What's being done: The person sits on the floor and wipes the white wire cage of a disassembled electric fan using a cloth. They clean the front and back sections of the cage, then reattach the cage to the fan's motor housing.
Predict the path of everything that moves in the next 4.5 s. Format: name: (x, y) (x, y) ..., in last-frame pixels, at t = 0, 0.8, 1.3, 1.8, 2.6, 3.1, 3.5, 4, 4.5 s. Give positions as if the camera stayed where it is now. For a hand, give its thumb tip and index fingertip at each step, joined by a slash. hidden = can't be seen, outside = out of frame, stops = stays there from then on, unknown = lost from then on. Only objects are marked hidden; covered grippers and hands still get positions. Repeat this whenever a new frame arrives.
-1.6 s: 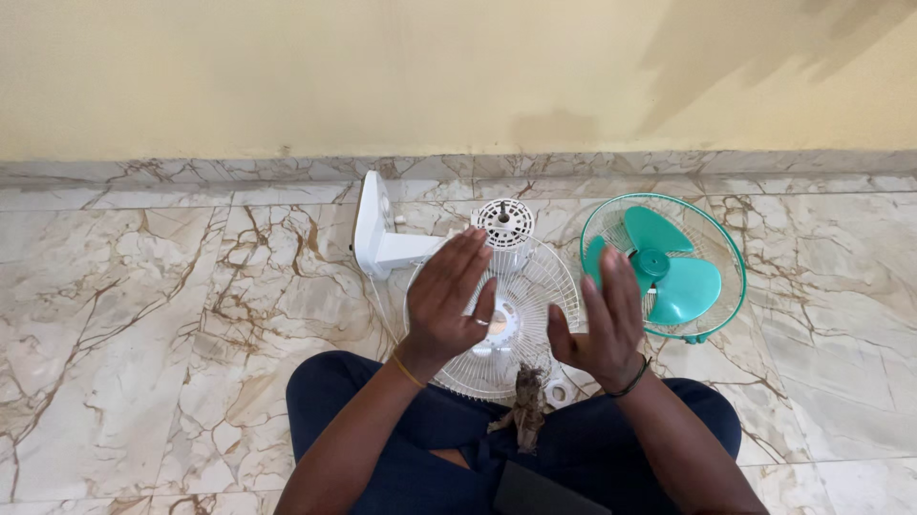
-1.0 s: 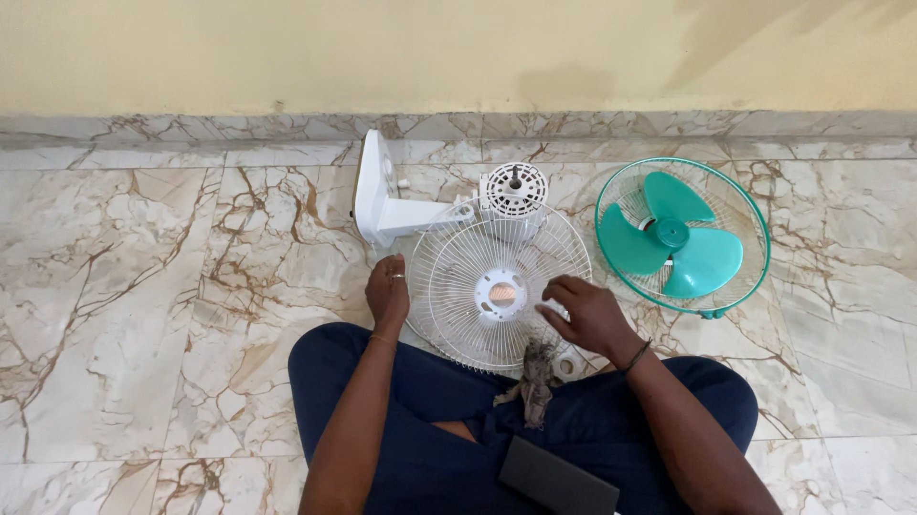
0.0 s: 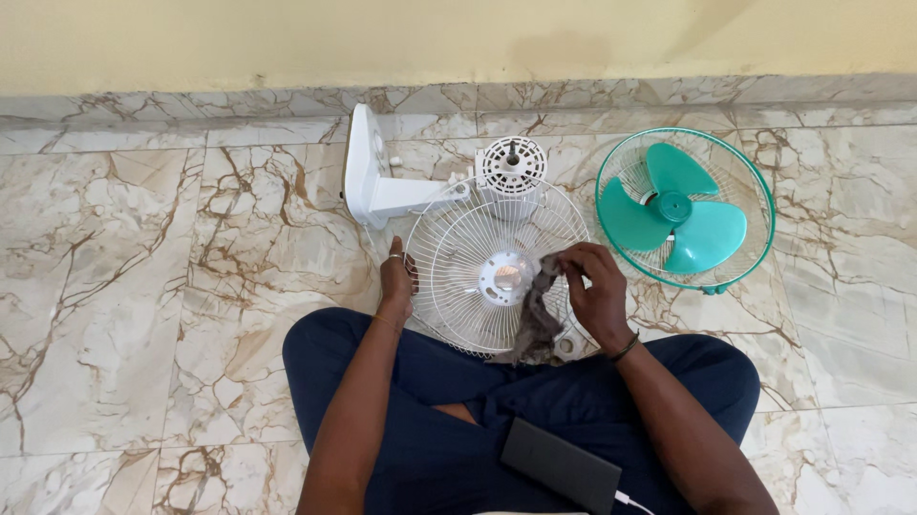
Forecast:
white wire fan cage: (499, 267) (498, 269) (498, 280) (488, 288) (500, 281) (506, 277) (513, 288) (510, 291) (504, 298)
grey-brown cloth: (537, 315) (520, 341) (563, 244) (542, 262) (573, 255) (551, 206) (532, 202) (510, 265) (515, 232)
left hand: (396, 237)/(407, 266) (402, 238)/(402, 267) (408, 230)/(406, 265) (446, 203)/(425, 236) (506, 193)/(484, 222) (498, 169)/(483, 196) (500, 176)/(489, 200) (483, 178)/(473, 200) (487, 181)/(473, 203)
right hand: (565, 263)/(564, 255) (527, 328)/(514, 314) (596, 209)/(592, 210) (511, 282)/(529, 224) (578, 188)/(584, 195) (505, 276)/(513, 226) (514, 226)/(518, 186) (502, 292)/(487, 263) (508, 259)/(503, 224)

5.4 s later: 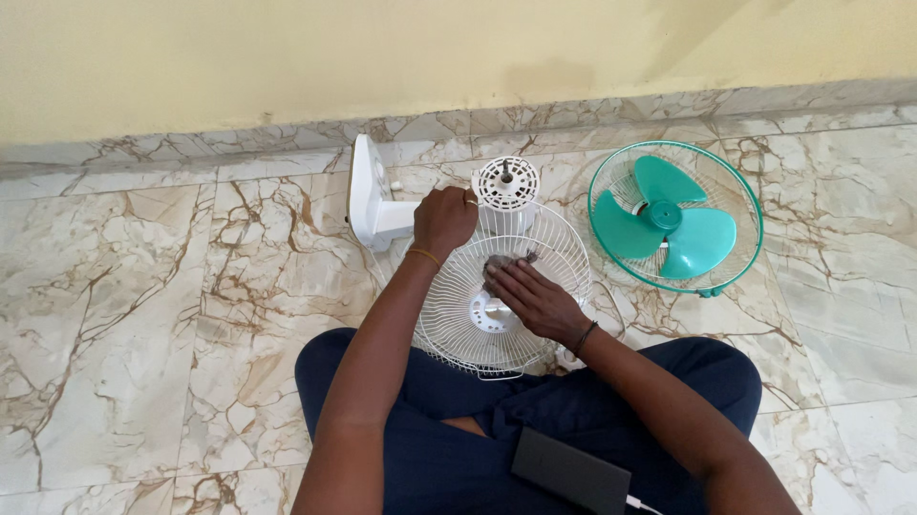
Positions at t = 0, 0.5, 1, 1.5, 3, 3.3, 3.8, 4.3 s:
grey-brown cloth: (503, 269) (502, 204) (519, 202) (513, 217) (520, 233) (517, 247) (519, 232) (503, 215)
right hand: (516, 295)/(488, 271) (506, 215)/(502, 195) (528, 207)/(523, 200) (509, 254)/(499, 231) (526, 269)/(509, 243) (527, 276)/(508, 248) (521, 270)/(503, 244) (506, 245)/(496, 220)

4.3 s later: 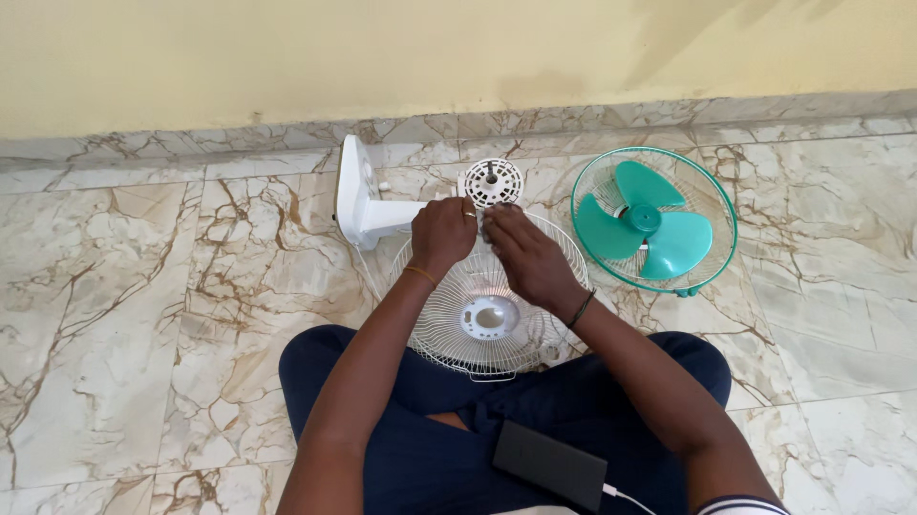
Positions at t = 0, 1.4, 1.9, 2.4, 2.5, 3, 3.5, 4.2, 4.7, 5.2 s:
white wire fan cage: (490, 293) (485, 291) (487, 301) (473, 298) (480, 300) (476, 270) (504, 288) (484, 274) (498, 270) (517, 285)
grey-brown cloth: (494, 219) (571, 263) (514, 237) (562, 276) (551, 268) (533, 267) (516, 249) (543, 220) (582, 254) (497, 241)
left hand: (470, 199)/(464, 220) (442, 205)/(438, 229) (477, 213)/(469, 235) (439, 215)/(434, 235) (460, 224)/(454, 241) (473, 219)/(458, 246) (478, 222)/(470, 252) (428, 217)/(427, 248) (433, 213)/(430, 247) (476, 217)/(471, 242)
right hand: (497, 248)/(487, 224) (573, 249)/(572, 262) (511, 230)/(520, 235) (568, 263)/(560, 269) (555, 252)/(548, 255) (540, 256)/(536, 255) (512, 246)/(514, 246) (536, 212)/(547, 227) (586, 224)/(587, 245) (488, 239)/(495, 231)

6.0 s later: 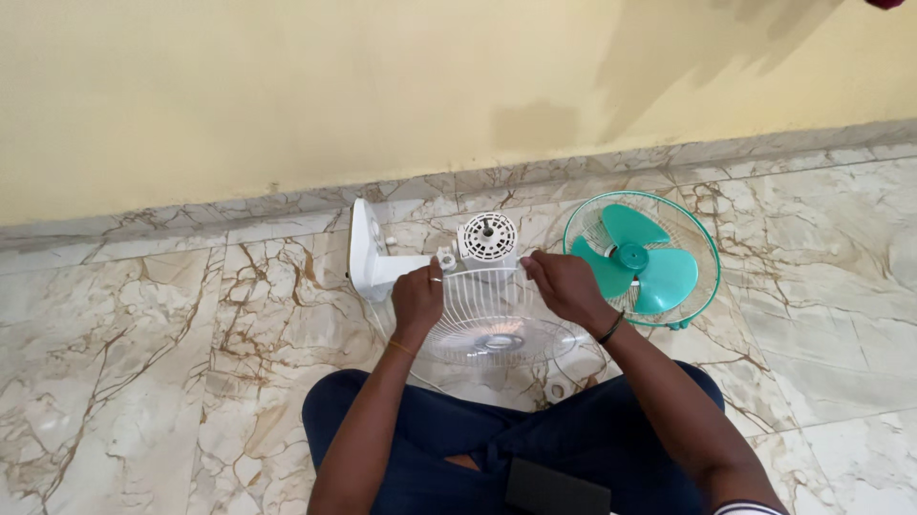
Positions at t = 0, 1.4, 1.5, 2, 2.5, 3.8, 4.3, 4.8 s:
white wire fan cage: (494, 315) (488, 308) (489, 317) (478, 305) (484, 311) (494, 307) (492, 311) (470, 306)
grey-brown cloth: (527, 265) (520, 303) (504, 307) (541, 298) (499, 296) (508, 293) (526, 298) (543, 307)
left hand: (437, 258)/(436, 286) (472, 253)/(457, 280) (485, 255)/(469, 281) (426, 240)/(417, 273) (460, 239)/(451, 265) (479, 241)/(468, 268) (461, 245)/(449, 276) (408, 236)/(399, 266)
right hand: (526, 261)/(536, 279) (505, 283)/(510, 281) (489, 289)/(497, 285) (544, 277)/(546, 283) (485, 268)/(496, 271) (496, 265)/(504, 272) (536, 265)/(539, 279) (551, 274)/(556, 291)

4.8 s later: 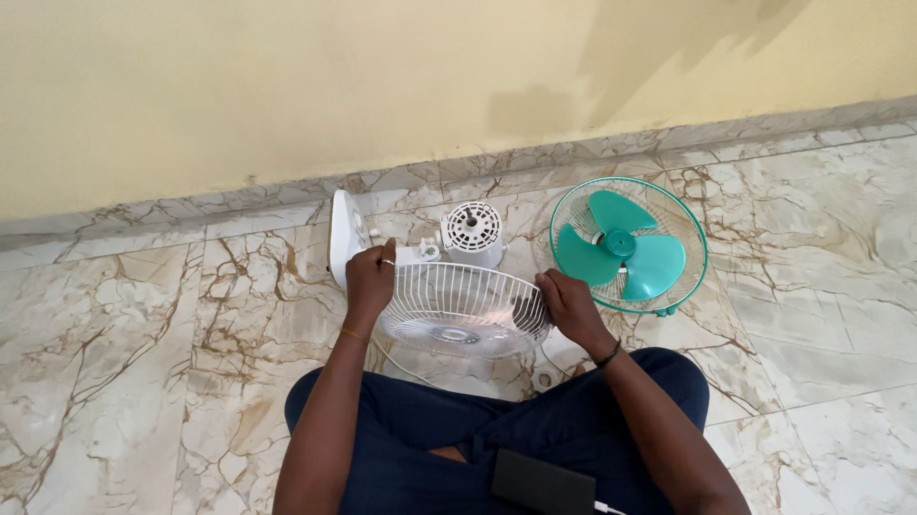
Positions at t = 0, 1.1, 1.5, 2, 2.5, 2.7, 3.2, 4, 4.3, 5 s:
white wire fan cage: (458, 309) (470, 312) (470, 315) (457, 315) (460, 312) (459, 313) (470, 309) (468, 330) (462, 335) (469, 337)
grey-brown cloth: (532, 309) (510, 312) (487, 321) (522, 317) (522, 269) (492, 265) (527, 272) (488, 262) (531, 313) (525, 335)
left hand: (393, 240)/(385, 271) (426, 240)/(424, 248) (495, 279)/(464, 301) (404, 254)/(393, 292) (403, 244)/(390, 286) (425, 242)/(412, 280) (434, 223)/(420, 261) (440, 239)/(427, 274) (415, 243)/(405, 276) (440, 242)/(419, 274)
right hand: (540, 276)/(545, 293) (508, 277)/(517, 294) (485, 298)/(492, 302) (527, 300)/(528, 305) (542, 254)/(532, 256) (506, 257)/(496, 253) (530, 257)/(527, 265) (502, 273)/(495, 255) (543, 304)/(541, 318) (516, 295)/(523, 304)

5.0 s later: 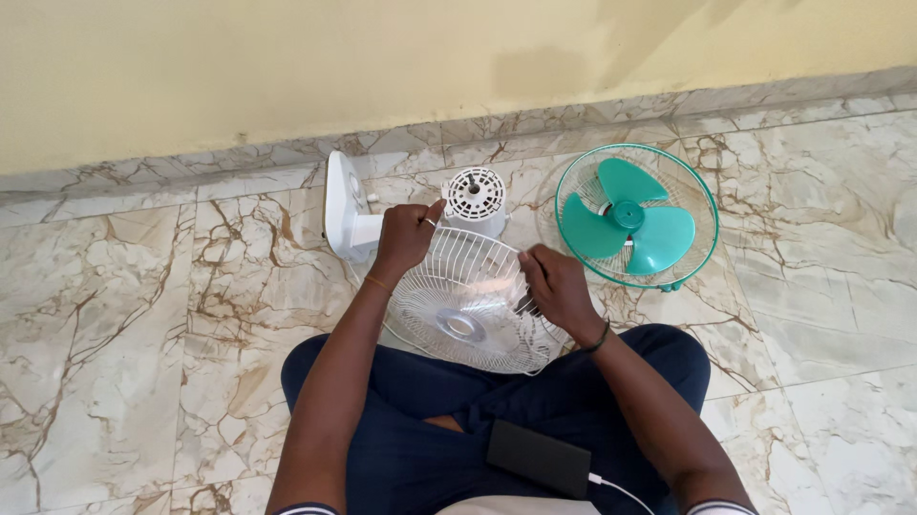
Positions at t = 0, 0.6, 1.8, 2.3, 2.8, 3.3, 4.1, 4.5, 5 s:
white wire fan cage: (470, 300) (484, 295) (469, 291) (480, 291) (475, 295) (473, 308) (451, 287) (470, 270) (469, 281)
grey-brown cloth: (527, 299) (502, 310) (482, 272) (495, 276) (490, 316) (512, 320) (539, 285) (551, 255) (518, 267)
left hand: (443, 203)/(421, 236) (461, 240)/(451, 225) (455, 250)/(441, 215) (467, 254)/(448, 217) (473, 261)/(460, 257) (472, 246)/(457, 275) (365, 223)/(358, 271) (362, 212)/(370, 257) (470, 232)/(446, 270)
right hand: (520, 259)/(526, 268) (514, 281)/(510, 302) (487, 278)/(486, 249) (499, 266)/(495, 261) (497, 315)/(498, 306) (514, 312)/(514, 303) (545, 276)/(540, 273) (551, 241)/(549, 241) (510, 255)/(511, 255)

